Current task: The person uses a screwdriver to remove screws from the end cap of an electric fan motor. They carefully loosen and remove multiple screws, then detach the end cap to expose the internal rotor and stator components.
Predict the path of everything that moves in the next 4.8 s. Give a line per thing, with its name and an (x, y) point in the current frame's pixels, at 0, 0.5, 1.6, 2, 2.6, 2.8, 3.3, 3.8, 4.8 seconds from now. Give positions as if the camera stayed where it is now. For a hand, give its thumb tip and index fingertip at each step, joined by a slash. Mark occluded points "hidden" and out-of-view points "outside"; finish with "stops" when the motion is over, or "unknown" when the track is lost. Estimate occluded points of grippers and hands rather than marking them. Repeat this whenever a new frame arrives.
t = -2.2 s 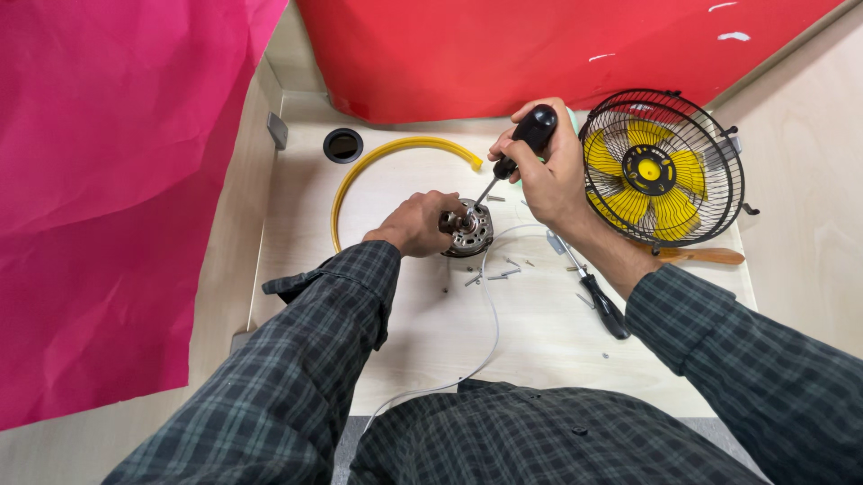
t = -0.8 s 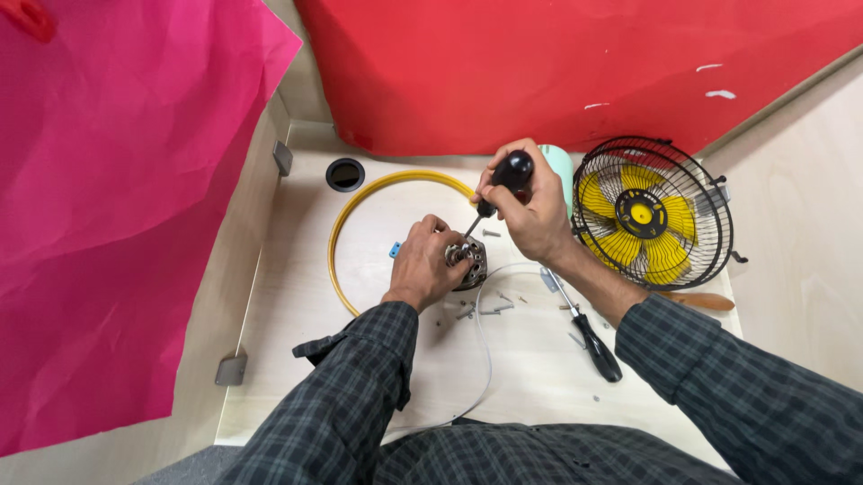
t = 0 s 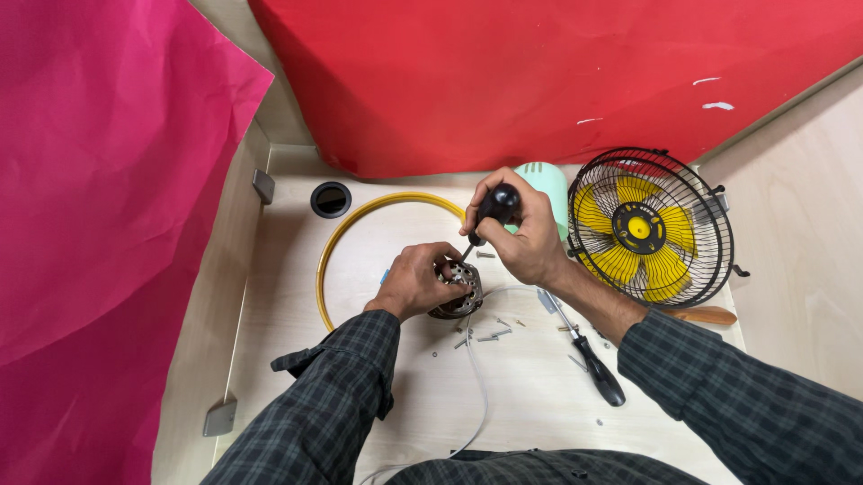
black-handled screwdriver: (491, 220) (491, 222) (501, 223) (511, 212) (502, 221) (501, 222) (501, 218) (523, 215) (508, 257)
left hand: (465, 294)/(457, 268) (464, 299)/(459, 266) (461, 281)/(455, 268) (460, 282)/(453, 257) (459, 275)/(458, 261) (459, 275)/(458, 261) (460, 274)/(457, 260) (452, 275)/(455, 262) (470, 265)/(463, 261)
right hand: (485, 220)/(480, 203) (487, 224)/(482, 208) (498, 224)/(492, 210) (508, 213)/(510, 192) (494, 223)/(495, 204) (494, 224)/(495, 204) (494, 219)/(497, 200) (524, 212)/(523, 191) (497, 262)/(496, 255)

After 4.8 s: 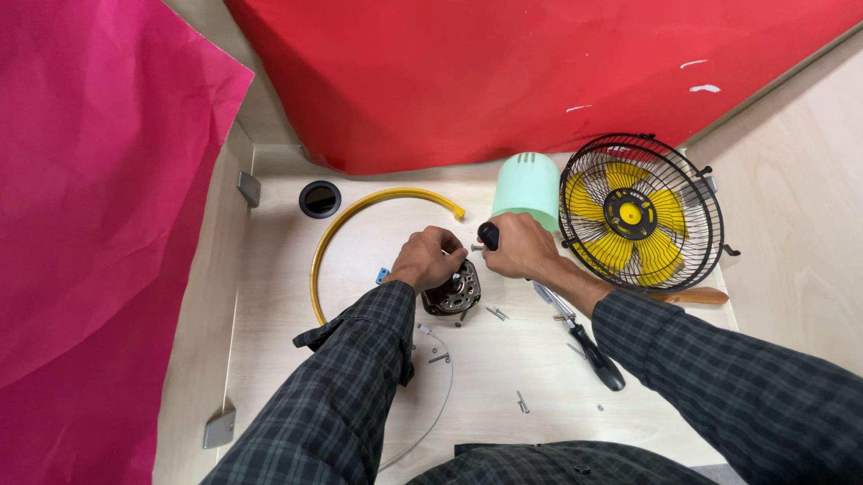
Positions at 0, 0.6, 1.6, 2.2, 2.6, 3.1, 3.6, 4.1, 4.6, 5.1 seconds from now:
black-handled screwdriver: (499, 245) (493, 261) (501, 242) (507, 247) (506, 261) (507, 262) (502, 265) (505, 262) (510, 266) (500, 256)
silver screw: (477, 248) hidden hidden (463, 254) (463, 265) (465, 265) (464, 269) (468, 263) (467, 263) (458, 247)
left hand: (462, 255)/(455, 252) (462, 253)/(454, 254) (466, 238)/(456, 240) (450, 263)/(454, 254) (445, 271)/(451, 253) (442, 273)/(444, 252) (441, 271)/(444, 253) (442, 273)/(443, 253) (442, 271)/(441, 249) (448, 240)/(454, 241)
right hand: (488, 251)/(487, 243) (488, 266)/(487, 263) (465, 234)/(479, 238) (471, 244)/(480, 247) (473, 262)/(473, 265) (473, 263)/(472, 265) (471, 265)/(467, 267) (474, 265)/(469, 263) (476, 265)/(471, 261) (463, 252)/(464, 250)

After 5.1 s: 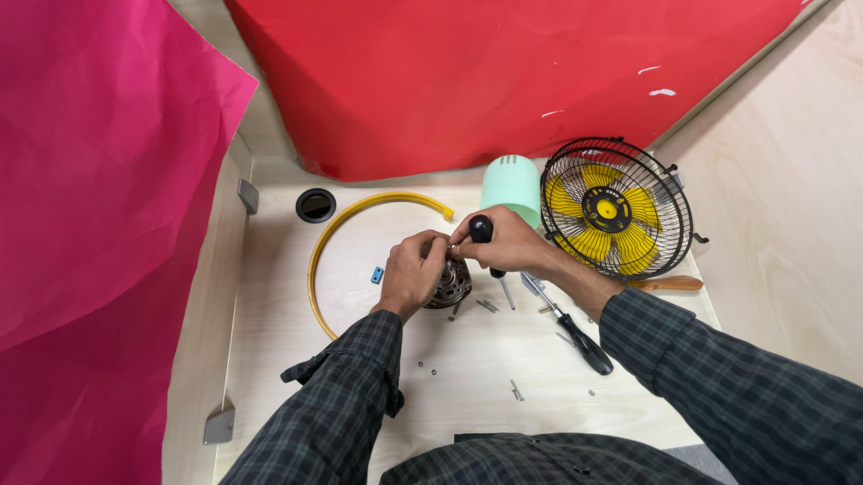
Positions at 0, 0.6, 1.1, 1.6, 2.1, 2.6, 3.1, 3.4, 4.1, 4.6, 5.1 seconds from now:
black-handled screwdriver: (492, 256) (502, 255) (504, 257) (505, 258) (505, 256) (507, 256) (512, 262) (529, 259) (515, 251) (510, 266) (505, 290)
silver screw: (450, 248) (458, 244) (460, 245) (460, 245) (462, 246) (462, 246) (473, 254) (466, 246) (449, 228) stops
left hand: (440, 242)/(446, 243) (451, 247)/(451, 242) (452, 241)/(455, 250) (453, 247)/(457, 249) (451, 243)/(457, 255) (448, 247)/(454, 254) (443, 252)/(448, 243) (428, 260)/(436, 248) (454, 307)/(430, 240) (455, 317)/(414, 246) (452, 316)/(421, 250)
right hand: (455, 253)/(456, 251) (462, 250)/(469, 248) (464, 253)/(467, 250) (466, 253)/(468, 250) (466, 255)/(468, 250) (466, 254)/(472, 249) (474, 268)/(484, 259) (496, 261)/(510, 255) (488, 241)/(485, 235) (478, 272)/(468, 248) (478, 290)/(467, 267)

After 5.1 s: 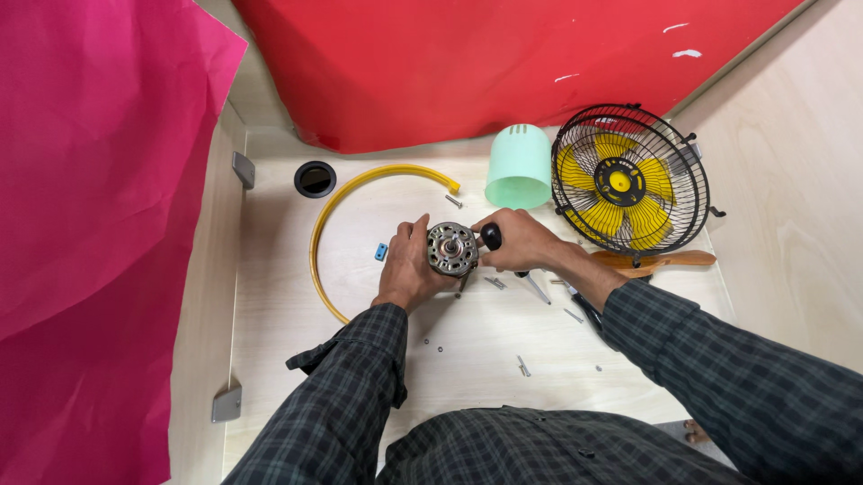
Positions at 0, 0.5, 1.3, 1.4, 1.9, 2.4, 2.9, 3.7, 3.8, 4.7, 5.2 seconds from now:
black-handled screwdriver: (512, 263) (535, 242) (519, 267) (519, 267) (517, 269) (518, 269) (519, 269) (522, 268) (522, 267) (520, 267) (523, 260)
silver screw: (495, 283) (495, 283) (495, 283) (495, 283) (491, 274) (491, 274) (493, 272) (494, 271) (494, 271) (492, 267) (483, 247)
left hand: (458, 289)/(427, 221) (457, 300)/(409, 233) (460, 300)/(410, 230) stops
right hand: (485, 263)/(474, 240) (506, 248)/(509, 244) (496, 295)/(501, 272) (497, 291)/(500, 271) (502, 283)/(502, 274) (501, 282)/(501, 273) (504, 280)/(506, 273) (501, 282)/(509, 266) (501, 283)/(510, 265) (499, 276)/(509, 261) (497, 265)/(506, 251)

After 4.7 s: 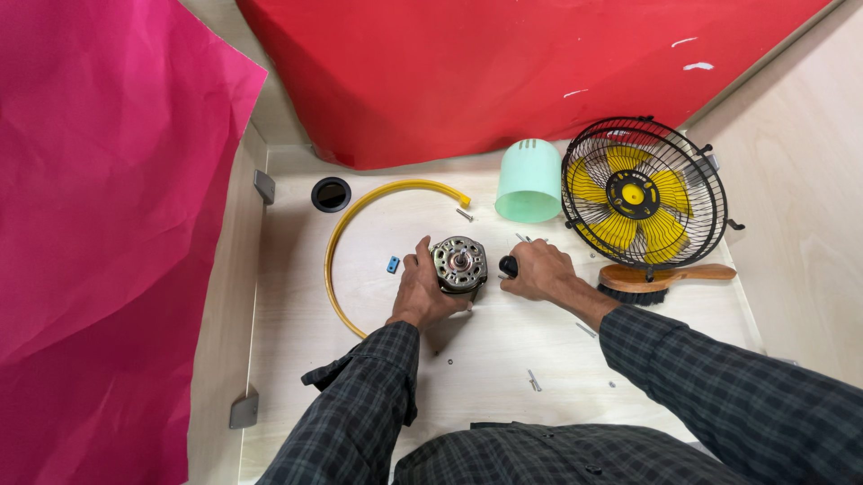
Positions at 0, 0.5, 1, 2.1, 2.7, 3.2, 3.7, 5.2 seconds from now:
black-handled screwdriver: (530, 279) (533, 271) (529, 238) (524, 247) (524, 249) (524, 249) (520, 248) (513, 251)
silver screw: (502, 279) (492, 258) (480, 232) (478, 246) (479, 251) (474, 245) (466, 242) (460, 237)
left hand: (473, 309)/(426, 238) (471, 307)/(426, 240) (475, 301)/(447, 236) (476, 295)/(445, 234) stops
right hand: (509, 287)/(519, 273) (506, 277)/(515, 263) (488, 231)/(485, 228) (480, 245)/(482, 233) (482, 254)/(487, 243) (479, 248)/(479, 239) (470, 240)/(473, 231) (466, 239)/(466, 232)

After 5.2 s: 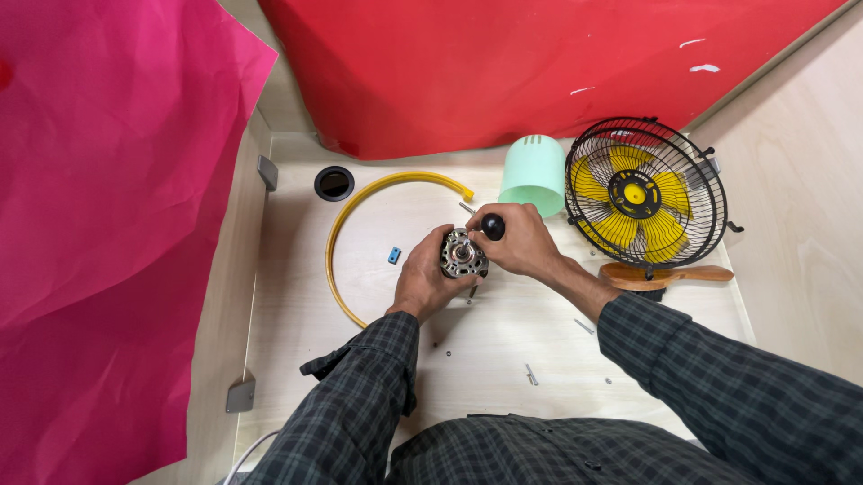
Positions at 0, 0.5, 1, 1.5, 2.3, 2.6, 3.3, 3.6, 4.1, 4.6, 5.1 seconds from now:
black-handled screwdriver: (519, 249) (532, 245) (545, 260) (538, 259) (537, 258) (538, 257) (548, 255) (539, 253) (550, 266) (548, 289) (545, 273)
silver screw: (467, 233) (484, 235) (500, 244) (492, 238) (490, 240) (491, 240) (501, 239) (493, 236) (499, 241) (503, 265) (498, 263)
left hand: (480, 287)/(455, 232) (485, 287)/(452, 232) (477, 302)/(438, 232) (484, 292)/(432, 243) (482, 291)/(437, 246) (482, 291)/(436, 246) (482, 285)/(453, 229) stops
right hand: (473, 235)/(473, 228) (486, 228)/(495, 226) (502, 239)/(509, 241) (494, 238)/(502, 236) (493, 240)/(501, 239) (495, 240)/(501, 239) (505, 236)/(508, 232) (498, 233)/(502, 230) (506, 239)/(519, 245) (508, 266)/(520, 274) (503, 241)/(512, 246)

